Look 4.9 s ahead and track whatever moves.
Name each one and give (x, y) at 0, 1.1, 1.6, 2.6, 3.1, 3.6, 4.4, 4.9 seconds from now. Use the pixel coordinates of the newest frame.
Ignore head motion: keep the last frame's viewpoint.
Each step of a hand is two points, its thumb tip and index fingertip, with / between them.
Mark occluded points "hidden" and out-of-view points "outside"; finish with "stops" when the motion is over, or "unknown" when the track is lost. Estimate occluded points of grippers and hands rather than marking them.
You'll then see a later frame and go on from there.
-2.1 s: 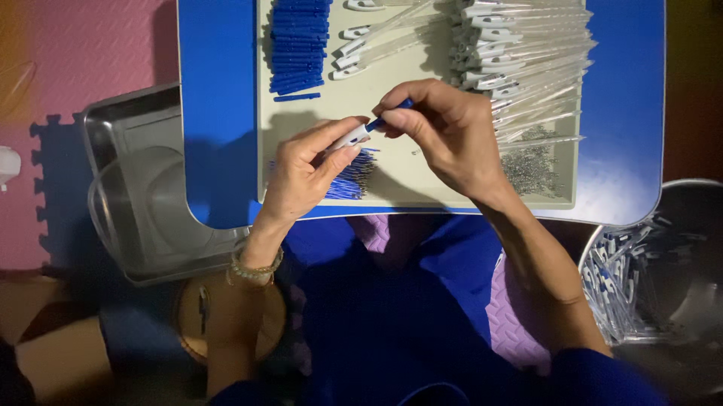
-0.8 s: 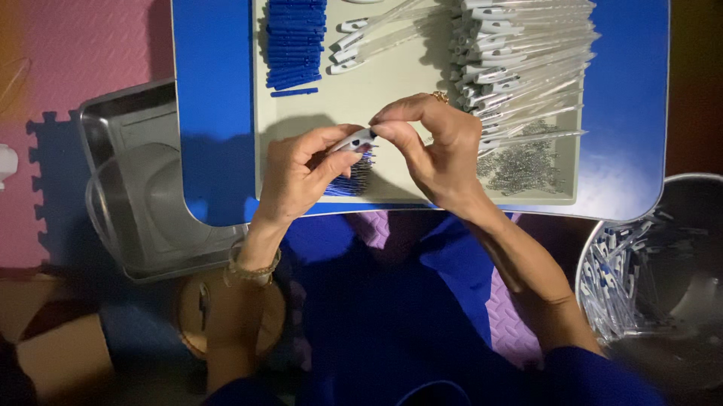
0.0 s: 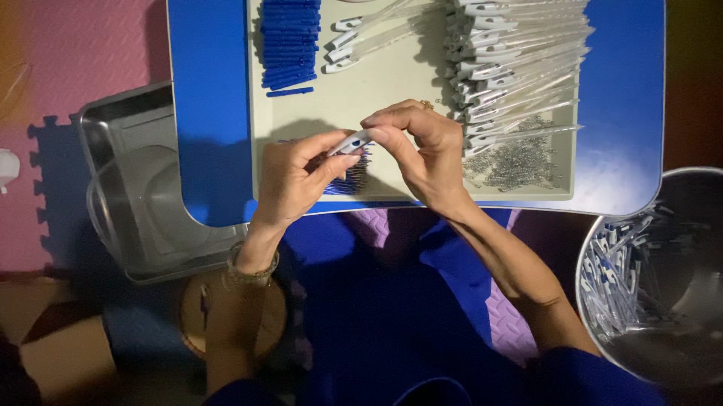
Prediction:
clear pen barrel with white clip: (347, 145) (370, 151) (382, 157) (380, 172) stops
blue pen plunger: hidden (471, 115) (449, 129) (453, 140) (456, 140) (454, 141) (438, 153) (435, 153)
left hand: (354, 158)/(353, 137) (377, 164)/(378, 144) (390, 170)/(392, 145) (393, 175)/(403, 163) (399, 174)/(411, 160) (395, 177)/(409, 158) (399, 178)/(408, 161) (402, 183)/(408, 160)
right hand: (369, 129)/(368, 125) (521, 95)/(505, 95) (477, 114)/(465, 111) (461, 129)/(458, 127) (461, 126)/(471, 121) (466, 131)/(471, 124) (445, 147)/(451, 139) (443, 152)/(438, 132)

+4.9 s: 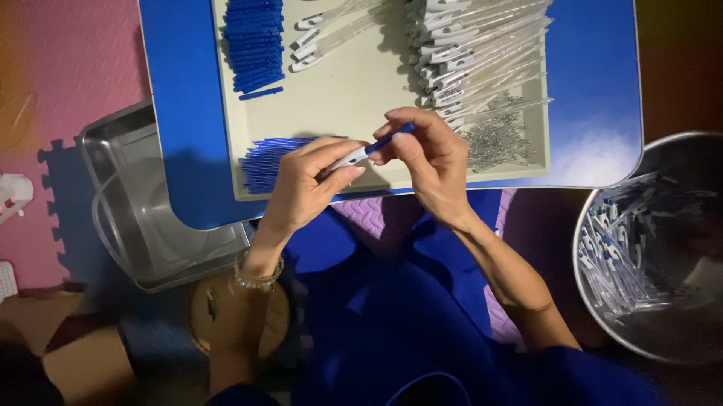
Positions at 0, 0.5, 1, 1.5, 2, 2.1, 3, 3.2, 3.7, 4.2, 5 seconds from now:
clear pen barrel with white clip: (342, 161) (344, 161) (346, 161) (356, 155) (356, 147) (361, 147) (372, 168) (377, 169) (404, 170) hidden hidden
blue pen plunger: (390, 138) (389, 143) (385, 142) (381, 144) (385, 135) (381, 136) (390, 150) (393, 156) (424, 152) hidden hidden
small metal spring: (390, 129) (390, 129) (390, 129) (390, 129) (390, 129) (390, 129) (390, 129) (390, 129) (390, 129) (390, 129) (366, 130)
left hand: (363, 170)/(366, 147) (361, 169)/(362, 148) (360, 169)/(360, 148) (371, 165)/(369, 143) (373, 154)/(370, 134) (362, 144)/(370, 138) (395, 182)/(397, 168) (390, 182)/(391, 170) (406, 178)/(407, 189) (302, 91)/(301, 80) (330, 132)/(329, 125)
right hand: (397, 135)/(391, 117) (385, 140)/(385, 129) (379, 146)/(388, 121) (386, 142)/(383, 133) (394, 140)/(389, 128) (393, 146)/(387, 129) (402, 153)/(391, 138) (402, 158)/(392, 147) (417, 156)/(397, 148) (652, 212)/(655, 226) (404, 131)/(393, 127)

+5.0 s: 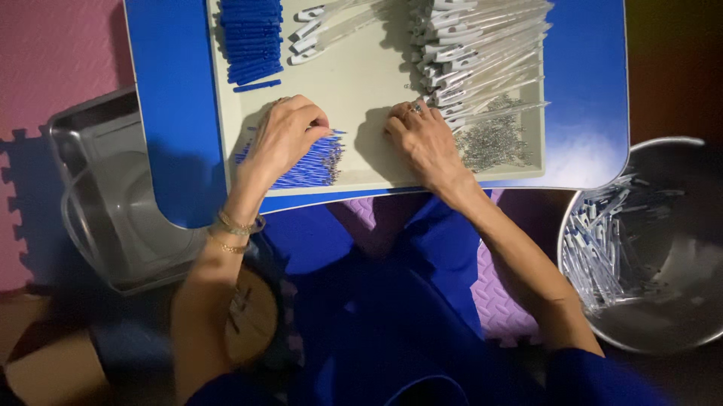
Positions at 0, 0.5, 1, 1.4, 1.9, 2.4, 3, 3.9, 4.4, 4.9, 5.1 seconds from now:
clear pen barrel with white clip: (334, 39) (334, 39) (334, 39) (334, 39) (334, 39) (329, 72) (327, 111) (228, 117) (275, 132) (289, 141) (301, 144)
blue pen plunger: (258, 86) (258, 86) (258, 86) (258, 86) (258, 86) (258, 86) (258, 86) (261, 87) (326, 99) (341, 115) (360, 98)
small metal spring: (372, 128) (355, 128) (360, 134) (339, 131) (314, 128) (288, 114) (274, 105) hidden hidden hidden hidden
thin blue ink refill: hidden (338, 129) (347, 135) (322, 122) (267, 115) (241, 105) (217, 94) (236, 135) hidden hidden hidden
left hand: (327, 129)/(325, 122) (339, 127)/(343, 122) (348, 135)/(354, 131) (352, 135)/(339, 89) (285, 117)/(294, 107) (259, 102)/(267, 93) (244, 91)/(247, 76) (215, 108)/(223, 71) (302, 136)/(294, 111) (327, 137)/(321, 124) (326, 151)/(323, 118)
right hand: (402, 130)/(391, 126) (367, 132)/(362, 129) (369, 136)/(366, 135) (366, 138)/(364, 132) (323, 109)/(328, 93) (343, 65)/(329, 51) (328, 116)/(324, 104) (274, 92)/(265, 82) (320, 113)/(318, 92) (344, 108)/(343, 101) (372, 90)/(369, 80)

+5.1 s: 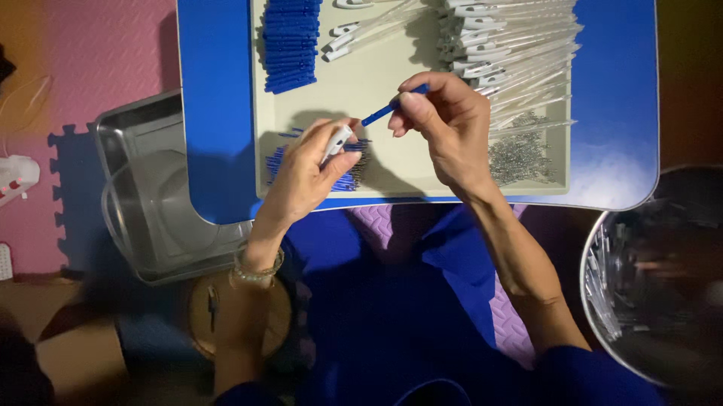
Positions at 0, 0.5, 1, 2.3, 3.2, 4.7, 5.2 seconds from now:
clear pen barrel with white clip: (332, 148) (344, 150) (347, 142) (448, 182) hidden hidden hidden
blue pen plunger: (393, 106) (390, 116) (390, 119) (476, 166) hidden hidden hidden
left hand: (356, 155)/(354, 124) (355, 158)/(358, 133) (353, 153)/(357, 132) (445, 194)/(449, 182) (333, 135)/(331, 128) (336, 125)/(339, 118) (338, 130)/(341, 123)
right hand: (405, 99)/(402, 90) (393, 109)/(390, 99) (390, 117)/(381, 111) (446, 191)/(440, 163) (528, 187)/(524, 174) (424, 153)/(416, 152) (418, 139)/(408, 130)

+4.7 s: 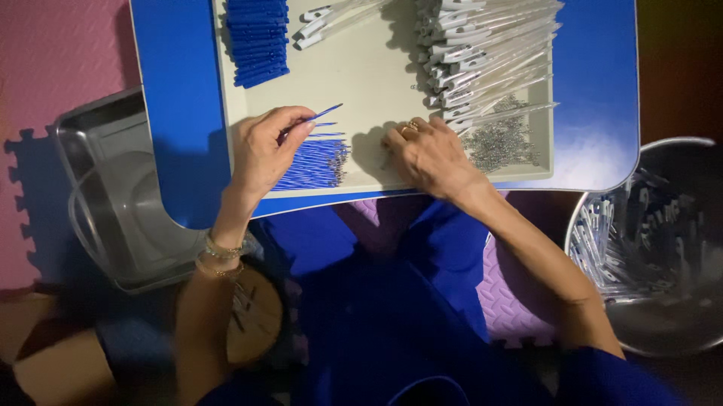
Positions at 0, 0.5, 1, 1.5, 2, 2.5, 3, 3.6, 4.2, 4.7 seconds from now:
thin blue ink refill: (303, 122) (305, 126) (307, 128) (307, 126) (322, 116) (303, 105) (305, 104) (327, 123) (333, 130) (322, 110)
small metal spring: hidden hidden hidden (373, 95) (359, 104) (342, 114) (346, 113) (373, 105) (372, 118) (331, 113)
left hand: (311, 121)/(313, 114) (313, 127)/(316, 119) (319, 125)/(323, 118) (316, 122)/(322, 116) (350, 117)/(349, 117) (336, 107)/(333, 102) (338, 111)/(334, 106) (332, 126)/(346, 109) (339, 132)/(355, 124) (316, 118)/(289, 71)
right hand: (405, 145)/(397, 144) (398, 131)/(387, 122) (382, 116)/(378, 112) (387, 103)/(382, 97) (347, 129)/(358, 126) (342, 128)/(350, 111) (401, 90)/(389, 70) (386, 99)/(385, 107) (382, 115)/(380, 114) (367, 110)/(361, 118)

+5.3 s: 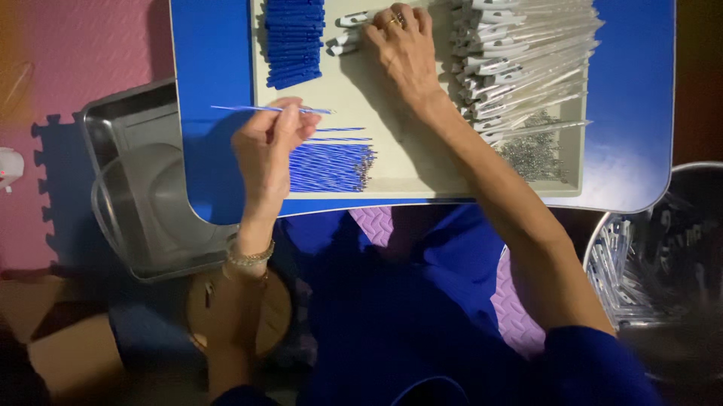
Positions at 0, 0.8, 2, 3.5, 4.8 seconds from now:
thin blue ink refill: (271, 109) (265, 95) (274, 135) hidden hidden
clear pen barrel with white clip: (366, 43) (354, 109) (265, 111) (365, 155) (370, 161)
blue pen plunger: hidden hidden (307, 93) (419, 116) (401, 138)
left hand: (293, 107)/(308, 109) (299, 98)/(303, 91) (267, 100)/(269, 65) (373, 162)/(381, 133) (366, 167)/(384, 142)
right hand: (381, 32)/(371, 25) (360, 114)/(352, 103) (329, 92)/(324, 86) (387, 133)/(396, 124) (390, 140)/(392, 130)

